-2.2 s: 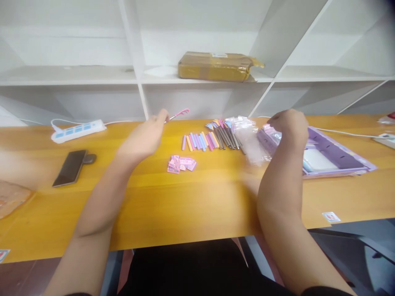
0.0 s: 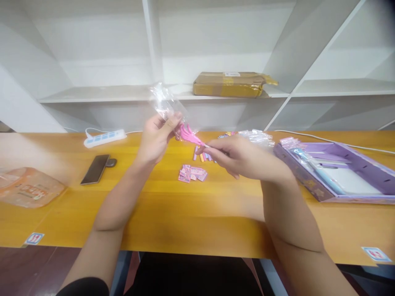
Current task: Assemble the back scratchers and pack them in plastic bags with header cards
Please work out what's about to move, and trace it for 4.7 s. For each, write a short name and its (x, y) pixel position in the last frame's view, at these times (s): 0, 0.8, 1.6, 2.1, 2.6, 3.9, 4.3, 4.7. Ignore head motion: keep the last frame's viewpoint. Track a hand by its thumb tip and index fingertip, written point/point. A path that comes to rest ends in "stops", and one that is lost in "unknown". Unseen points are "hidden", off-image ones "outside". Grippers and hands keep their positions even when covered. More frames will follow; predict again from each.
pink back scratcher: (206, 146) (207, 143) (203, 140) (191, 130) (183, 123) (172, 114) (163, 114) (159, 114)
clear plastic bag: (167, 105) (166, 109) (172, 109) (154, 103) (157, 108) (151, 105) (155, 109) (151, 108)
left hand: (184, 108)/(177, 125) (183, 105)/(181, 128) (195, 126)/(191, 133) (179, 110)/(180, 120) (193, 124)/(198, 133) (179, 105)/(179, 115) (195, 124)/(194, 130) (194, 126)/(190, 129)
right hand: (201, 150)/(209, 163) (206, 140)/(208, 156) (201, 137)/(190, 130) (199, 136)/(205, 154) (197, 135)/(205, 147) (213, 133)/(214, 123) (203, 140)/(210, 126) (201, 147)/(204, 129)

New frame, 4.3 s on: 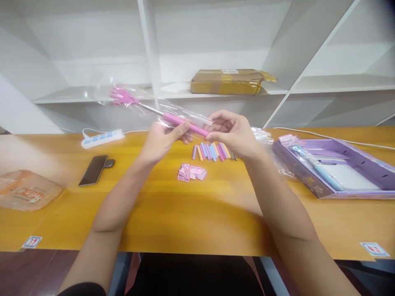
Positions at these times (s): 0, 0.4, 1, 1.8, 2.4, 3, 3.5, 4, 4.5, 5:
pink back scratcher: (160, 113) (156, 113) (170, 115) (162, 117) (164, 121) (180, 115) (176, 162) (179, 168) stops
clear plastic bag: (151, 108) (147, 107) (165, 112) (156, 111) (157, 113) (175, 108) (175, 152) (178, 159) stops
left hand: (192, 123)/(192, 129) (192, 125)/(188, 128) (196, 135)/(190, 139) (203, 158)/(196, 147) (201, 161)/(200, 137) (190, 137)/(182, 131) (184, 125)/(173, 123) (184, 142)/(186, 136) (182, 131)/(184, 134) (184, 126)/(185, 115)
right hand: (202, 139)/(208, 124) (199, 147)/(202, 128) (203, 138)/(205, 140) (192, 149)/(200, 145) (194, 149)/(208, 156) (191, 155)/(199, 162) (184, 187)/(181, 188) (181, 197)/(175, 191) (200, 172)/(202, 163) (195, 172)/(201, 168)

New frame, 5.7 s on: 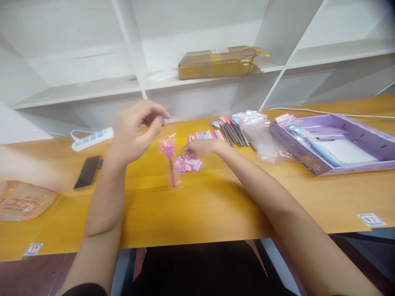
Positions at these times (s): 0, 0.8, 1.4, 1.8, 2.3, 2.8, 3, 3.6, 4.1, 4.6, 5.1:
pink back scratcher: (171, 162) (172, 167) (178, 167) (175, 169) (173, 169) (173, 171) (172, 170) (171, 169) stops
pink header card: (188, 160) (194, 112) (183, 107) (177, 115) (170, 128) (172, 141) (171, 139) (169, 139) stops
left hand: (161, 118)/(168, 121) (165, 116)/(174, 122) (172, 119)/(175, 118) (171, 120)/(173, 114) (160, 119)/(170, 106) (159, 115)/(168, 105) (160, 114)/(167, 104) (158, 117)/(166, 104) (157, 116)/(164, 106) (151, 115)/(165, 117) (173, 135)/(169, 134)
right hand: (192, 158)/(186, 160) (193, 108)/(198, 104) (186, 115)/(194, 109) (183, 120)/(189, 115) (183, 124)/(179, 124) (183, 127)/(168, 134) (185, 130)/(170, 134) (187, 128)/(175, 132) (175, 137)/(173, 112) (169, 148)/(162, 126) (167, 149)/(163, 132)

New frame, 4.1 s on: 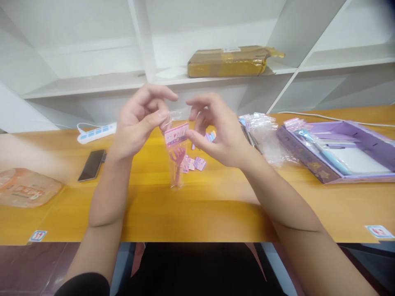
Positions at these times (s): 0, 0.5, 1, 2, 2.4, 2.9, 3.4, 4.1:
pink header card: (177, 135) (174, 136) (174, 135) (175, 134) (175, 136) (176, 137) (175, 137) (169, 133)
left hand: (169, 112)/(175, 102) (162, 110)/(176, 113) (183, 132)/(178, 130) (180, 144)/(182, 127) (179, 145)/(182, 129) (175, 147)/(179, 131) (176, 142)/(173, 139) (168, 139)/(167, 127)
right hand: (183, 134)/(184, 108) (176, 145)/(170, 123) (174, 146)/(170, 129) (173, 140)/(189, 146) (176, 141)/(188, 147) (181, 139)/(190, 146) (181, 140)/(192, 148) (171, 173)/(177, 169)

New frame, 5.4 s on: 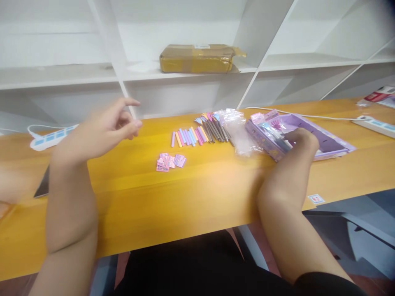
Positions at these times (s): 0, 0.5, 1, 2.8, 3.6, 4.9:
purple handle sleeve: (173, 140) (173, 140) (173, 140) (164, 145) (152, 128) (147, 115)
metal rod with purple claw: hidden hidden hidden (212, 123) (228, 66) (253, 79)
left hand: (142, 124)/(142, 108) (143, 129)/(143, 114) (144, 131)/(145, 116) (166, 151)/(162, 145) (155, 135)/(142, 143) (158, 114)/(160, 118)

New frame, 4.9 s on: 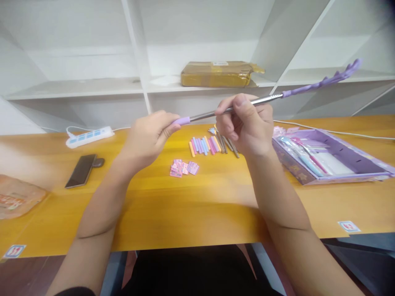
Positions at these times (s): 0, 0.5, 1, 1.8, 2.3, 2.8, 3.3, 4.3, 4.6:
purple handle sleeve: (177, 123) (176, 124) (161, 111) (158, 115) (162, 118) (164, 121) (165, 122) (168, 124) (169, 124)
metal rod with purple claw: (275, 97) (258, 107) (226, 95) (209, 111) (206, 114) (203, 117) (203, 118) stops
left hand: (182, 122)/(181, 125) (182, 124)/(179, 129) (158, 116)/(164, 115) (162, 116)/(158, 122) (164, 119)/(163, 122) (168, 120)/(167, 124) (169, 121)/(167, 125) (172, 123)/(169, 127) (173, 124)/(169, 128)
right hand: (243, 87)/(216, 114) (219, 110)/(202, 115) (251, 84)/(249, 90) (224, 107)/(232, 104) (217, 111)/(224, 111) (210, 115)/(218, 114) (209, 117)/(217, 113) (204, 117)/(211, 116) (204, 118)/(210, 118)

